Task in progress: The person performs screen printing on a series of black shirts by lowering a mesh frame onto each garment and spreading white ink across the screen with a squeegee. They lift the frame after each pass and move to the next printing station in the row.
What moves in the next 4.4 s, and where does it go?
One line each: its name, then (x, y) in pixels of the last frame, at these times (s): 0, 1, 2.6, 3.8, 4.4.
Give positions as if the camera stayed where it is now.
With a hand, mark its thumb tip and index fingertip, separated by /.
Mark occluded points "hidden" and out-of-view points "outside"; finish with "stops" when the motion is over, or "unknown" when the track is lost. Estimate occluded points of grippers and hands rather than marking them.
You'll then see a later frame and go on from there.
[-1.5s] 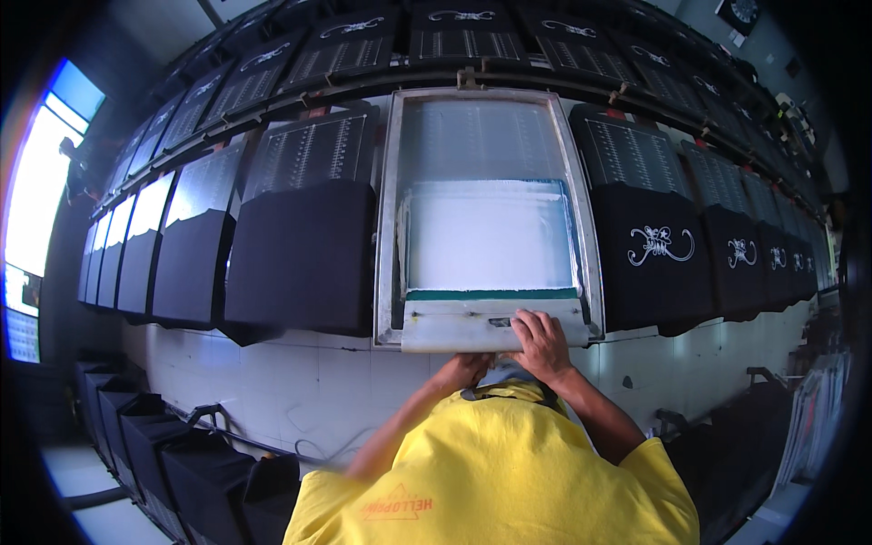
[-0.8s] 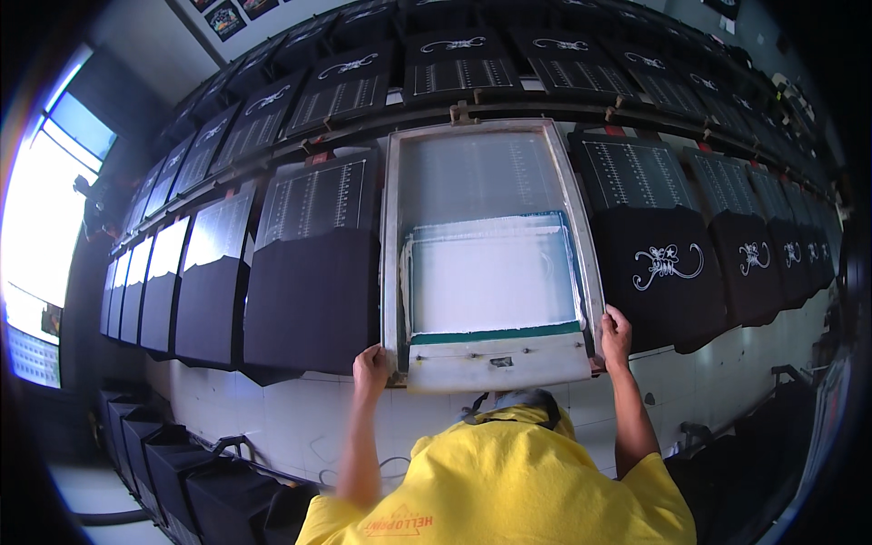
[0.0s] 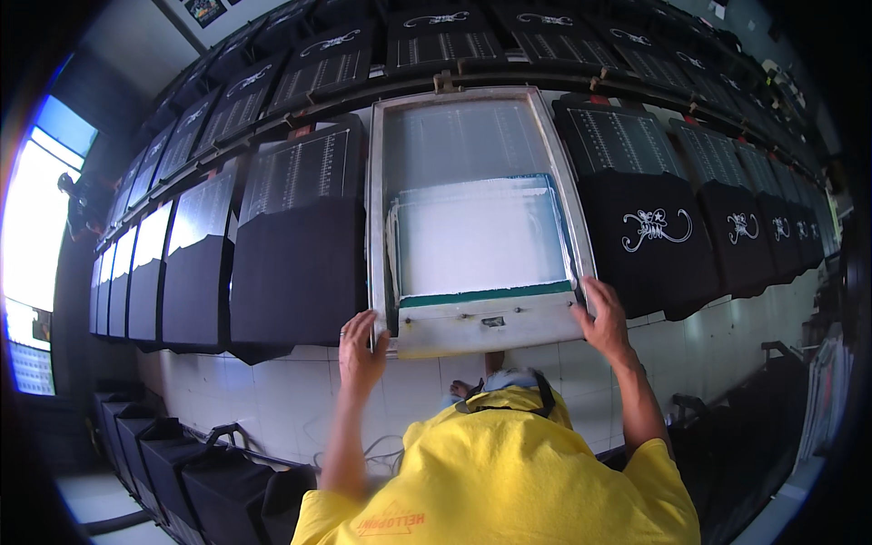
squeegee with green blade: (488, 322) (486, 298) (488, 302) (477, 223) (488, 324)
left hand: (384, 333)/(376, 313) (400, 309)/(408, 296) (403, 318)/(411, 299) (395, 236)/(402, 224) (403, 343)/(412, 323)
right hand: (577, 308)/(584, 280) (573, 302)/(567, 280) (575, 299)/(565, 282) (561, 224)/(557, 215) (573, 320)/(565, 308)

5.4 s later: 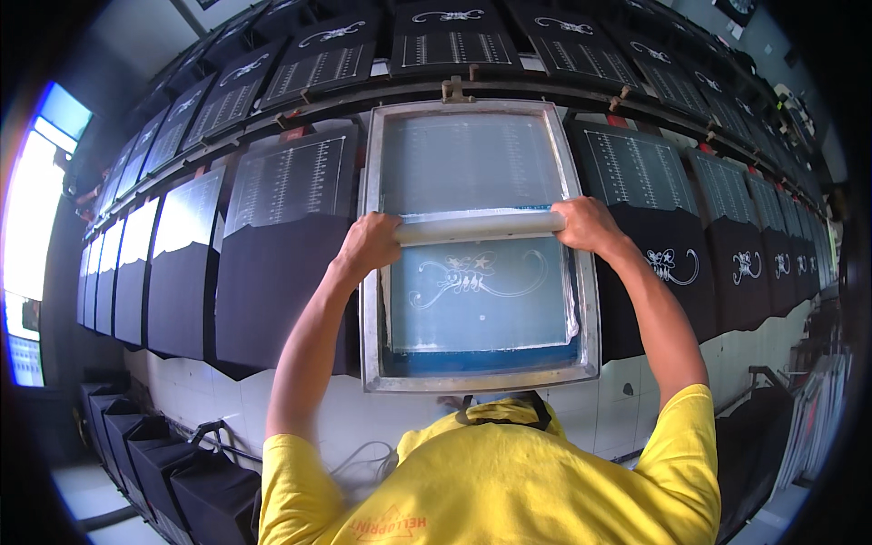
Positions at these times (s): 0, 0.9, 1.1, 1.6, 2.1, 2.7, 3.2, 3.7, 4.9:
metal screen printing frame with mesh: (476, 237) (476, 237) (476, 237) (476, 235) (474, 234) (475, 234) (467, 228) (457, 233) (464, 226)
squeegee with green blade: (478, 228) (484, 359) (483, 359) (481, 359) (482, 363) (485, 364) (480, 372) (475, 365) (478, 358)
left hand: (386, 241)/(395, 230) (399, 380)/(410, 355) (405, 385)/(410, 354) (363, 344)/(362, 337) (362, 336)/(358, 341) (358, 333)/(363, 338) (353, 346)/(357, 348) (343, 346)/(346, 349) (353, 343)/(349, 344)
right hand: (562, 225)/(559, 218) (547, 375)/(558, 349) (537, 385)/(556, 352) (597, 313)/(597, 305) (596, 311)/(594, 310) (602, 308)/(601, 305) (600, 312)/(599, 307) (585, 303)/(584, 298) (584, 299)/(583, 295)

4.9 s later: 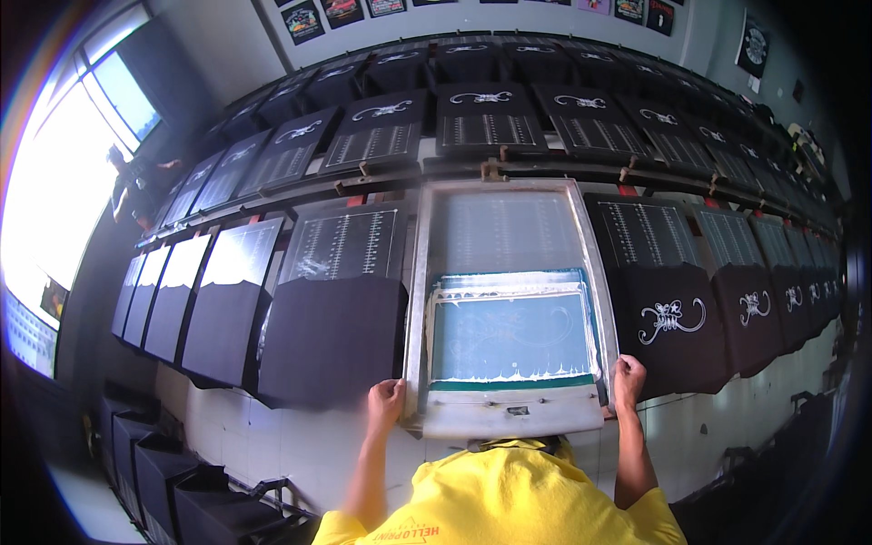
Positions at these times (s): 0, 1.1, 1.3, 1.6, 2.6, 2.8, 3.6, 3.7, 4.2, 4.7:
squeegee with green blade: (512, 409) (506, 411) (516, 398) (516, 405) (513, 351) (509, 307) (512, 293) (512, 300) (519, 398) (518, 411)
left hand: (402, 381)/(399, 384) (482, 448)/(485, 459) (493, 432)/(507, 450) (483, 433)/(496, 450) (508, 430)/(524, 445) (517, 431)/(523, 452) (518, 432)/(508, 457) (518, 431)/(509, 456) (518, 430)/(510, 451) (513, 449)/(510, 452)
right hand: (618, 359)/(618, 356) (543, 433)/(527, 403) (535, 412)/(526, 385) (528, 411)/(523, 391) (539, 360)/(541, 346) (537, 315)/(539, 301) (533, 303)/(534, 288) (534, 312)/(536, 298) (543, 412)/(541, 396) (529, 437)/(537, 408)

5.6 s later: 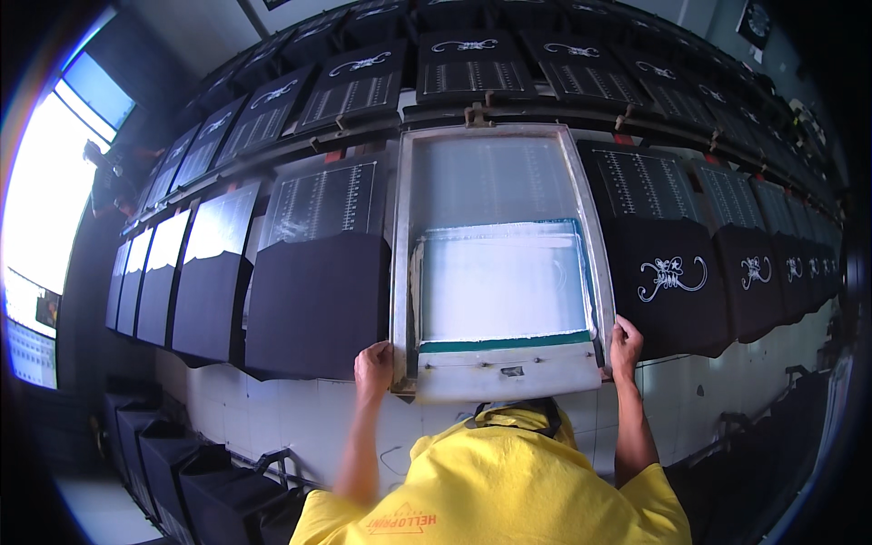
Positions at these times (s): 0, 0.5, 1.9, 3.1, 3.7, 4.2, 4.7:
squeegee with green blade: (507, 371) (506, 368) (505, 359) (503, 299) (503, 352) (498, 260) (502, 300)
left hand: (388, 345)/(387, 343) (386, 342)/(384, 339) (420, 375)/(430, 353) (414, 308)/(426, 292) (420, 367)/(431, 345) (419, 273)/(426, 259) (415, 310)/(423, 293)
right hand: (616, 325)/(616, 316) (613, 322)/(615, 314) (588, 361)/(582, 348) (588, 301)/(580, 287) (586, 350)/(582, 341) (576, 260)/(573, 253) (589, 304)/(581, 291)

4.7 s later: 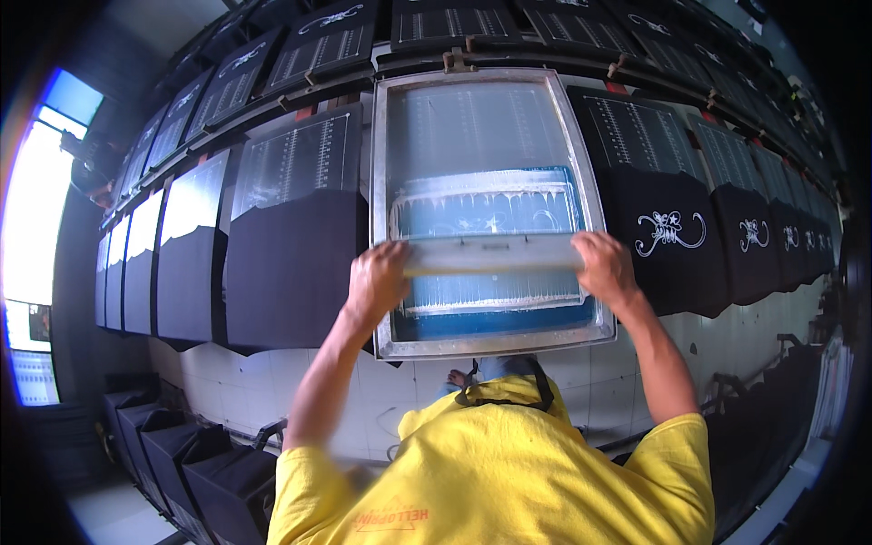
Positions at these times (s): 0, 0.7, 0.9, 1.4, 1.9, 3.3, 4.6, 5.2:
metal screen printing frame with mesh: (486, 204) (486, 204) (486, 204) (486, 204) (486, 204) (484, 203) (460, 193) (326, 223)
squeegee with green blade: (490, 253) (492, 308) (490, 270) (481, 196) (495, 220) (498, 328) (455, 348) (311, 349)
left hand: (396, 268)/(404, 249) (404, 329)/(415, 308) (400, 295)/(410, 270) (390, 215)/(400, 203) (394, 230)/(403, 218) (374, 311)/(373, 307) (321, 316)/(328, 316) (226, 323)/(233, 324)
right hand: (584, 257)/(576, 244) (585, 309)/(576, 295) (580, 270)/(573, 260) (566, 193)/(562, 187) (593, 219)/(587, 211) (612, 272)/(612, 268) (600, 288)/(600, 279) (426, 294)/(431, 287)

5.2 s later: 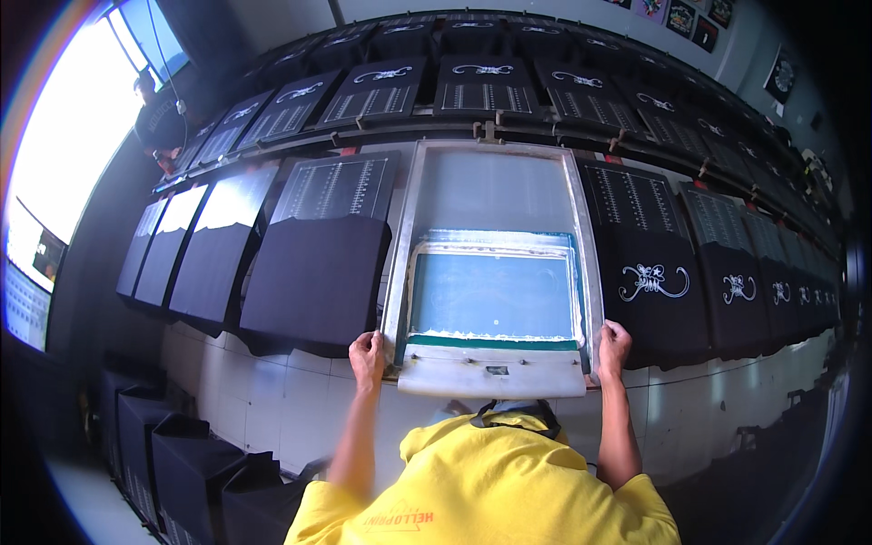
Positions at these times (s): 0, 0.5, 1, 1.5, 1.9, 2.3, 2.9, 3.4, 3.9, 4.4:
squeegee with green blade: (493, 369) (491, 356) (488, 359) (484, 360) (485, 362) (486, 363) (487, 364) (486, 355) (486, 341) (489, 338)
left hand: (377, 332)/(378, 335) (376, 317)/(378, 321) (377, 323)/(377, 323) (377, 331)/(374, 332) (380, 332)/(378, 331) (379, 335)/(379, 334) (381, 334)/(381, 334) (377, 343)/(376, 343) (473, 382)/(483, 394) (474, 372)/(478, 391)
right hand: (604, 325)/(604, 321) (601, 312)/(600, 309) (597, 316)/(598, 312) (595, 326)/(595, 320) (594, 331)/(594, 321) (596, 333)/(596, 324) (594, 334)/(594, 325) (583, 335)/(589, 317) (522, 364)/(508, 333) (515, 351)/(510, 332)

